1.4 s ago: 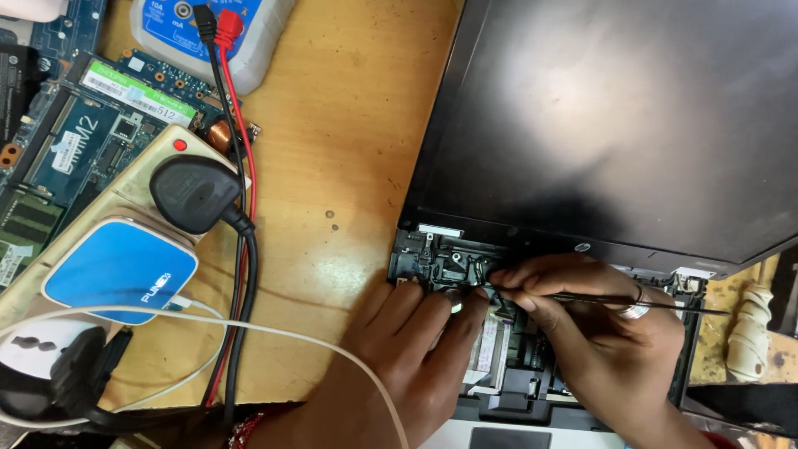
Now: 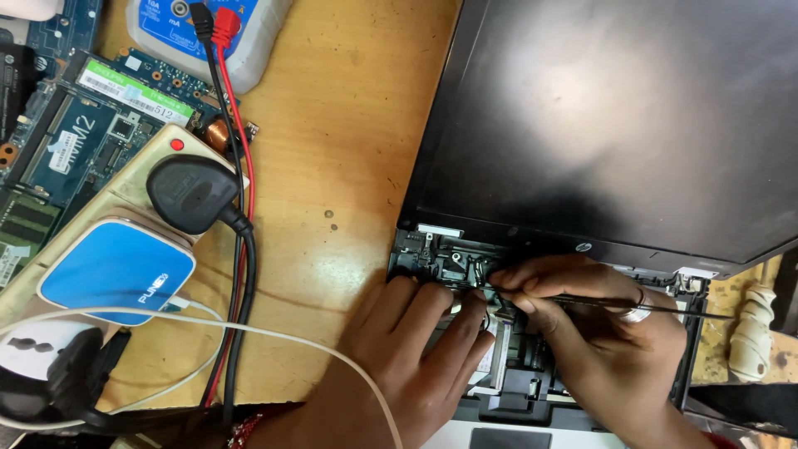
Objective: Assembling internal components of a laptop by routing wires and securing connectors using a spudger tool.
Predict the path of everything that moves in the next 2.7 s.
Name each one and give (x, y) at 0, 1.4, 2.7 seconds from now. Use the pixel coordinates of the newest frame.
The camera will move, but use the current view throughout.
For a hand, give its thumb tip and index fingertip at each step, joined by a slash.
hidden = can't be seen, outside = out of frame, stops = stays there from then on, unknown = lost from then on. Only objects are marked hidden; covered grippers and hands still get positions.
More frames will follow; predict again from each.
thin black spudger: (608, 303) (589, 320) (605, 321)
left hand: (498, 333)/(483, 298) (505, 340)/(478, 312) (511, 354)/(483, 279)
right hand: (518, 303)/(528, 296) (513, 304)/(565, 293) (516, 291)/(515, 293)

